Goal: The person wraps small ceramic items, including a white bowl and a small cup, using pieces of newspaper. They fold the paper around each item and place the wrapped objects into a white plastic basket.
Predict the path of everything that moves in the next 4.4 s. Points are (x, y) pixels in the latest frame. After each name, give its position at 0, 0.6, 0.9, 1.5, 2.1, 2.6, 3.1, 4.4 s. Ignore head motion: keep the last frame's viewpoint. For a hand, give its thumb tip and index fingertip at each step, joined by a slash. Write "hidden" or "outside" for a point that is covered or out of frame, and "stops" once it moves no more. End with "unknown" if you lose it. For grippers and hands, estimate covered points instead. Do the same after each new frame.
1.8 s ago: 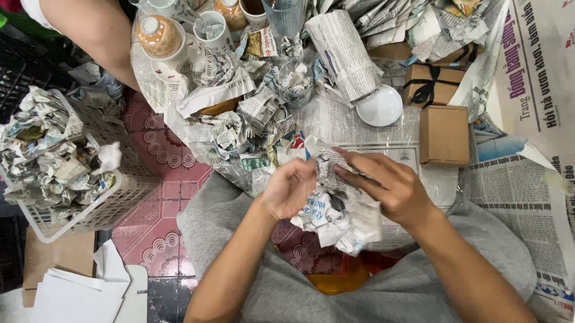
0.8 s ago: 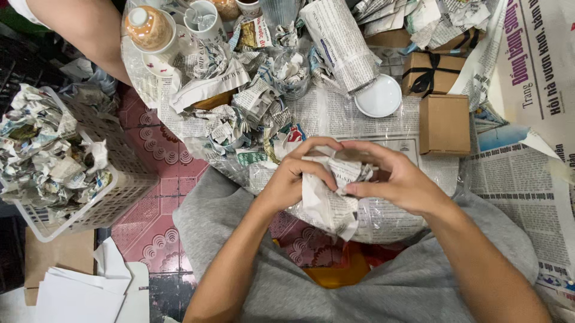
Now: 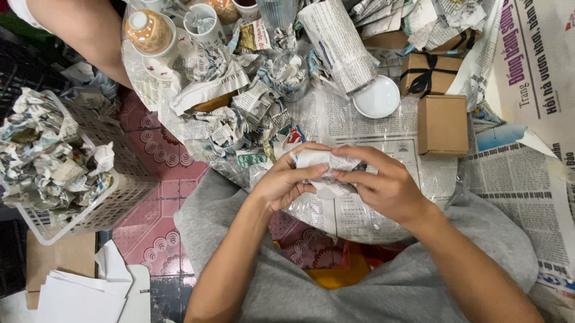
crumpled newspaper piece with blue print: (328, 170) (355, 154) (361, 154) (360, 153) (354, 162) (343, 155) (335, 161) (347, 148)
left hand: (320, 167)/(326, 152) (348, 178)/(355, 153) (343, 163)/(344, 141) (333, 160)/(335, 149) (342, 169)/(332, 161) (338, 179)/(338, 149) (330, 181)/(330, 141) (342, 175)/(312, 123)
right hand: (355, 177)/(342, 177) (365, 155)/(364, 135) (369, 157)/(370, 141) (369, 165)/(372, 151) (360, 174)/(360, 162) (343, 166)/(344, 154) (335, 170)/(338, 146) (334, 174)/(359, 123)

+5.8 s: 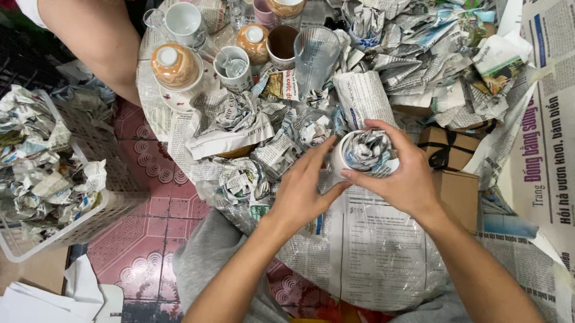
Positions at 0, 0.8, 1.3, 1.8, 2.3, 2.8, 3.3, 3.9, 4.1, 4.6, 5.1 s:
small white ceramic cup: (358, 156) (366, 42) (365, 23) hidden hidden hidden hidden hidden hidden hidden hidden
crumpled newspaper piece with blue print: (368, 150) (375, 31) (387, 10) hidden hidden hidden hidden hidden hidden hidden hidden
crumpled newspaper piece with green and red print: (274, 208) (274, 208) (274, 208) (274, 208) (274, 208) (274, 208) (274, 208) (293, 209) (302, 213) (349, 222) (347, 232)
left hand: (347, 184)/(329, 134) (341, 174)/(344, 156) (338, 172)/(339, 157) (334, 175)/(335, 162) (330, 174)/(333, 160) (298, 162)/(308, 151) (265, 156)/(269, 137) (286, 227)/(280, 207) (293, 221)/(288, 201) (333, 222)/(322, 202) (336, 220)/(344, 223)
right hand: (349, 175)/(369, 123) (358, 51)/(379, 18) (368, 20)/outside (312, 21)/(312, 19) (308, 26)/(315, 22) (381, 84)/(377, 86) (298, 189)/(302, 165) (304, 211)/(318, 183) (306, 211)/(309, 195) (357, 238)/(359, 218) (347, 240)/(372, 215)

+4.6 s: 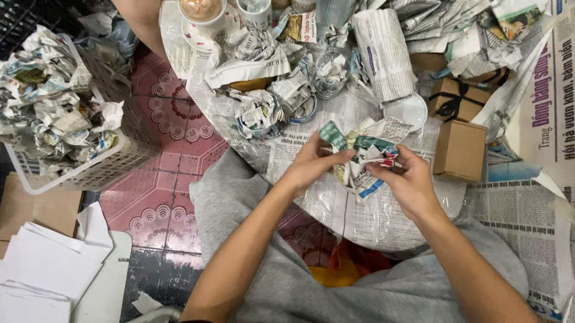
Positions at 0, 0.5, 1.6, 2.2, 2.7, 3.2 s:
crumpled newspaper piece with green and red print: (363, 154) (361, 163) (356, 176) (355, 206) (356, 200) (314, 142)
small gray-green ceramic dish: hidden hidden (342, 160) (346, 200) (351, 193) (340, 165)
left hand: (348, 154)/(336, 141) (350, 155)/(356, 161) (334, 143)/(338, 152) (352, 194)/(350, 188) (358, 188)/(360, 164) (332, 141)/(330, 149)
right hand: (370, 169)/(373, 152) (361, 169)/(386, 145) (391, 203)/(381, 188) (384, 201)/(374, 179) (372, 143)/(377, 137) (355, 170)/(365, 165)

